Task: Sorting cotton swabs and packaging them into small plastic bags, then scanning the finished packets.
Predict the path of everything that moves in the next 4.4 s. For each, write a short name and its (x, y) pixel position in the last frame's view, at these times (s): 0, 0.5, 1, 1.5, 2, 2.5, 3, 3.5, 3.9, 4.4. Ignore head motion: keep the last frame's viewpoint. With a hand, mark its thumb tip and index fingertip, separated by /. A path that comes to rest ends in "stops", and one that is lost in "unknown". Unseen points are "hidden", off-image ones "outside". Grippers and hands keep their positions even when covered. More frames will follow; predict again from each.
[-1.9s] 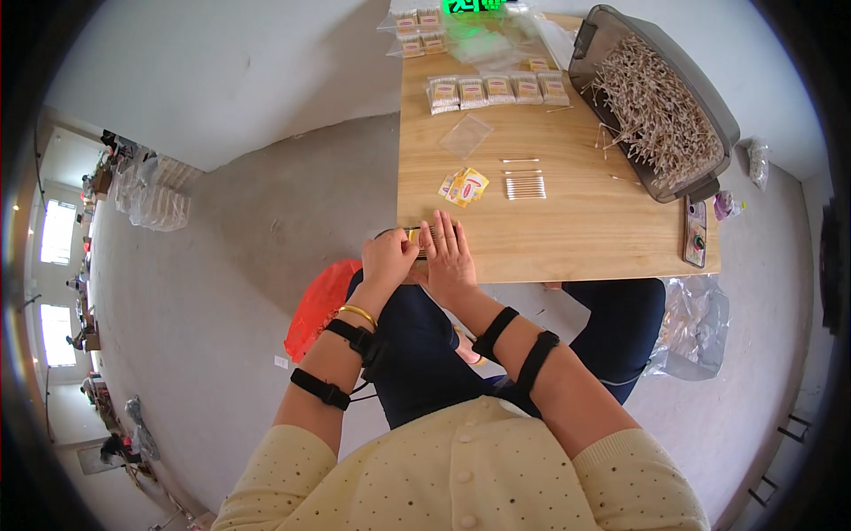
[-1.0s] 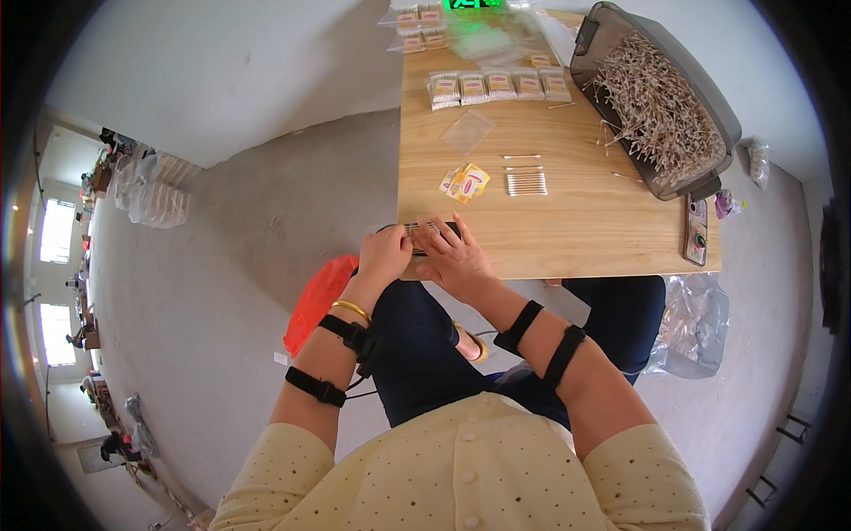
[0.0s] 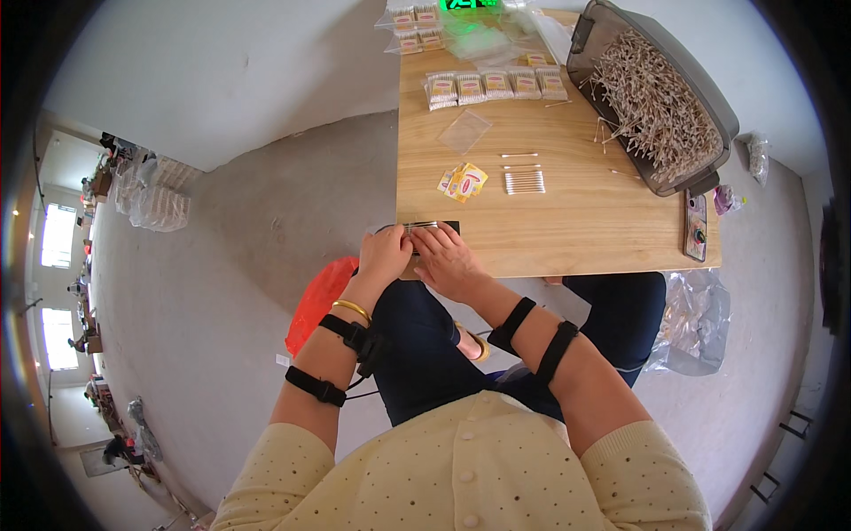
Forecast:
left hand: (406, 239)/(400, 240) (409, 240)/(401, 241) (409, 243)/(402, 244) (410, 243)/(401, 244) (417, 247)/(400, 250) (415, 249)/(404, 250) (414, 257)/(401, 243) (377, 230)/(367, 228) (384, 220)/(385, 239) (386, 220)/(390, 236)
right hand: (417, 269)/(414, 237) (416, 264)/(411, 235) (420, 263)/(415, 238) (420, 259)/(414, 234) (429, 265)/(422, 237) (427, 267)/(421, 236) (434, 261)/(439, 224) (425, 262)/(444, 212) (416, 265)/(439, 214) (408, 266)/(433, 213)

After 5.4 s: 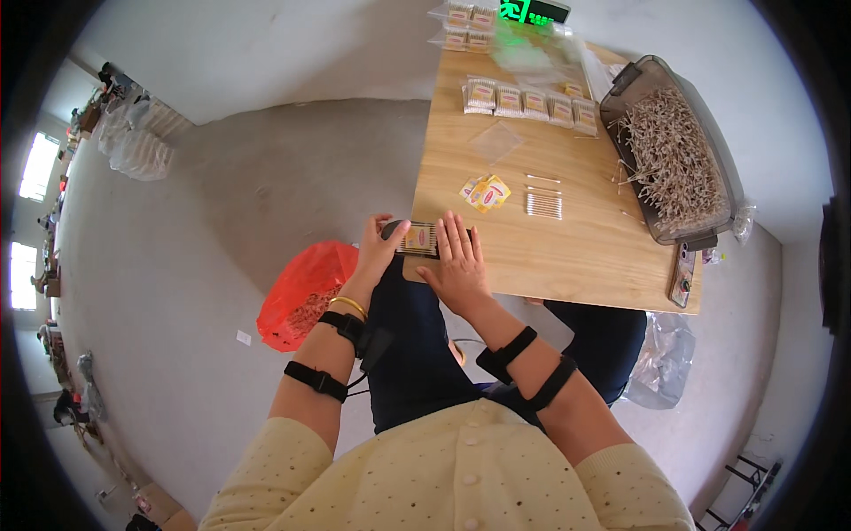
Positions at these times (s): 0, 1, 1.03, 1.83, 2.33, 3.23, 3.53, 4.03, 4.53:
single cotton swab: (633, 217) (633, 217) (633, 217) (633, 217) (633, 217) (633, 217) (629, 217) (609, 168) (571, 188)
left hand: (405, 220)/(389, 218) (516, 239)/(514, 213) stops
right hand: (419, 271)/(441, 222) (538, 243)/(539, 218) (538, 242)/(539, 218) (543, 220)/(542, 209) (545, 211)/(541, 202) (553, 193)/(549, 181) (622, 224)/(625, 216) (607, 171)/(613, 172) (573, 201)/(571, 195)

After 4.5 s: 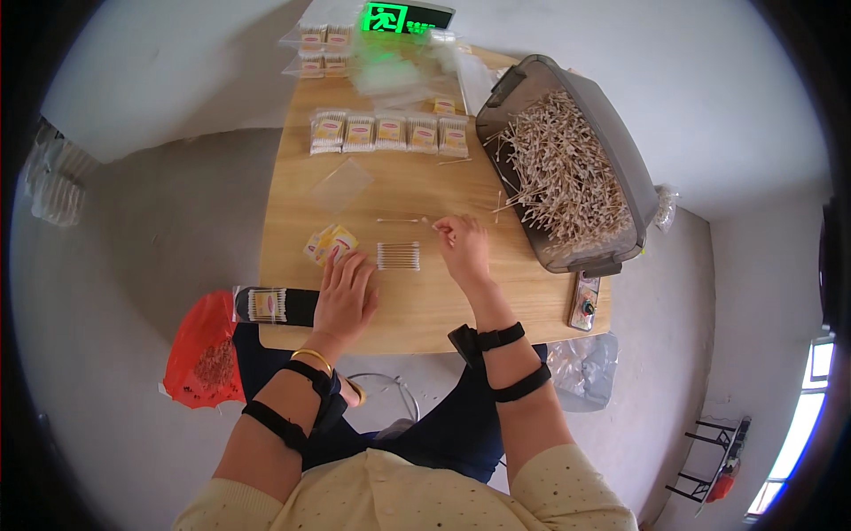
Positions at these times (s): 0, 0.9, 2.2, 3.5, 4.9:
single cotton swab: (398, 220) (398, 220) (400, 246) hidden hidden
single cotton swab: (433, 224) (417, 230) hidden hidden hidden
left hand: (374, 292)/(369, 266) (376, 290)/(372, 267) (375, 293)/(369, 263) (387, 275)/(378, 235) (356, 261)/(363, 231)
right hand: (444, 233)/(440, 227) (431, 247)/(437, 241) (409, 253)/(406, 243) (376, 275)/(401, 235) (385, 301)/(391, 268)

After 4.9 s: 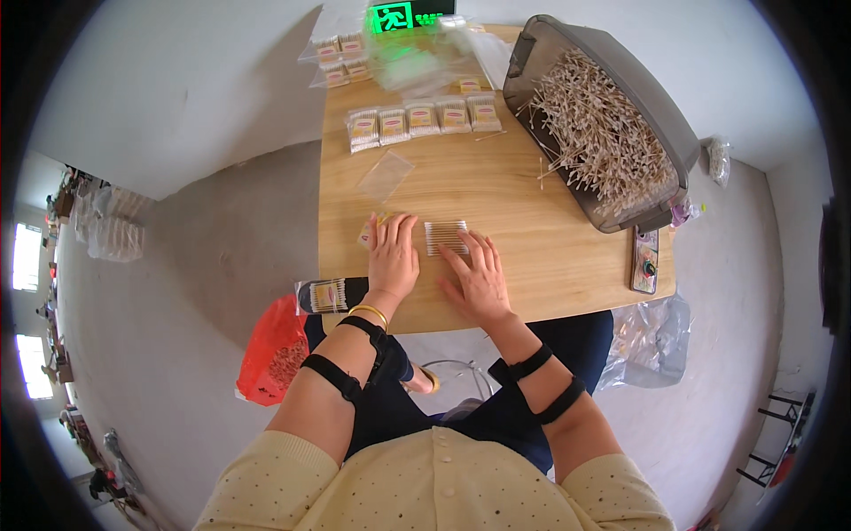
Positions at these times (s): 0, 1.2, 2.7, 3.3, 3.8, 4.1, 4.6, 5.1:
neat row of cotton swabs: (445, 239) (446, 238) (440, 242) (429, 250) (371, 286) (366, 288) (363, 289) (356, 290)
left hand: (410, 246)/(413, 216) (410, 245)/(414, 218) (446, 262)/(421, 220) (317, 283)/(293, 265) (307, 271)/(311, 282) (311, 269)/(320, 288) (320, 268)/(324, 281) (319, 267)/(328, 275)
right hand: (442, 280)/(443, 247) (438, 261)/(443, 231) unknown

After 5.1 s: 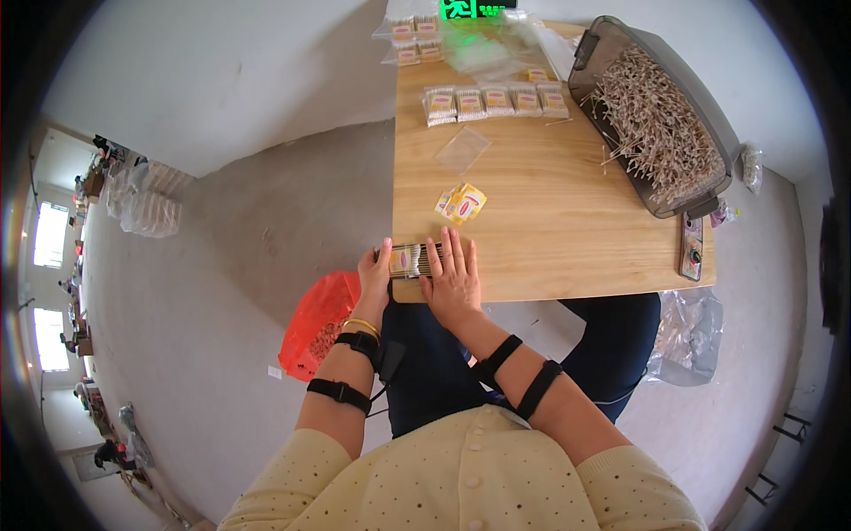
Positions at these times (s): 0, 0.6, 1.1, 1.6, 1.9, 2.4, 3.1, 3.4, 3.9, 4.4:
left hand: (385, 237)/(391, 247) (382, 237)/(385, 252) (379, 236)/(378, 256) (374, 236)/(380, 255) (386, 247)/(390, 249) (389, 248)/(392, 249) (368, 238)/(372, 252) (392, 228)/(384, 222) (529, 270)/(536, 236) (520, 272)/(529, 238)
right hand: (421, 278)/(432, 238) (416, 281)/(440, 234) (406, 286)/(431, 236) (406, 283)/(424, 235) (406, 284)/(424, 235) (395, 289)/(418, 239) (392, 290)/(414, 242) (472, 255)/(472, 230) (623, 184)/(632, 155) (588, 182)/(604, 163)

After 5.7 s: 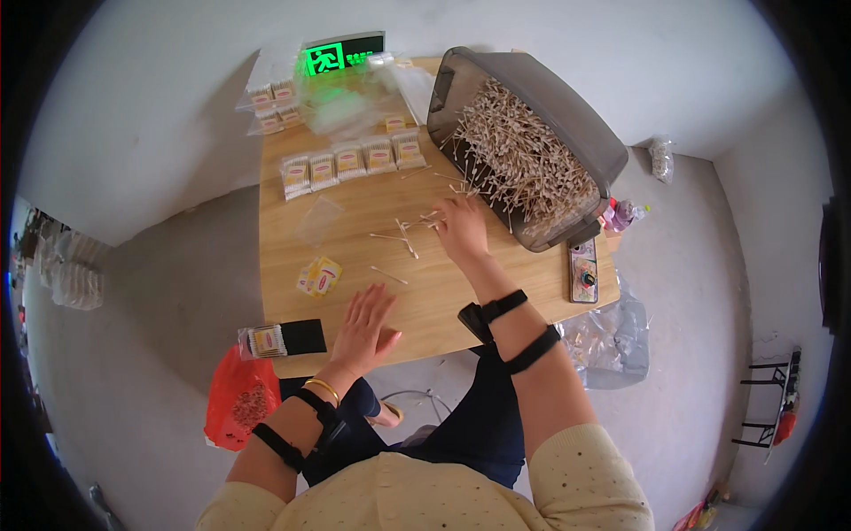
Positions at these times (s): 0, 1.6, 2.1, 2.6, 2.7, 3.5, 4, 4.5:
handful of loose cotton swabs: (411, 236) (418, 276) (418, 282) (413, 290) (414, 291) (416, 291) (389, 297) (409, 283)
left hand: (396, 333)/(392, 294) (414, 310)/(402, 264) (408, 321)/(402, 278) (412, 342)/(403, 296) (411, 342)/(403, 295) (416, 324)/(401, 276) (397, 317)/(382, 271) (411, 309)/(394, 263)
right hand: (441, 223)/(439, 208) (446, 273)/(444, 262) (441, 277)/(435, 268) (441, 281)/(435, 270) (440, 280)/(435, 269) (440, 277)/(435, 269) (397, 269)/(391, 256) (436, 271)/(429, 259)

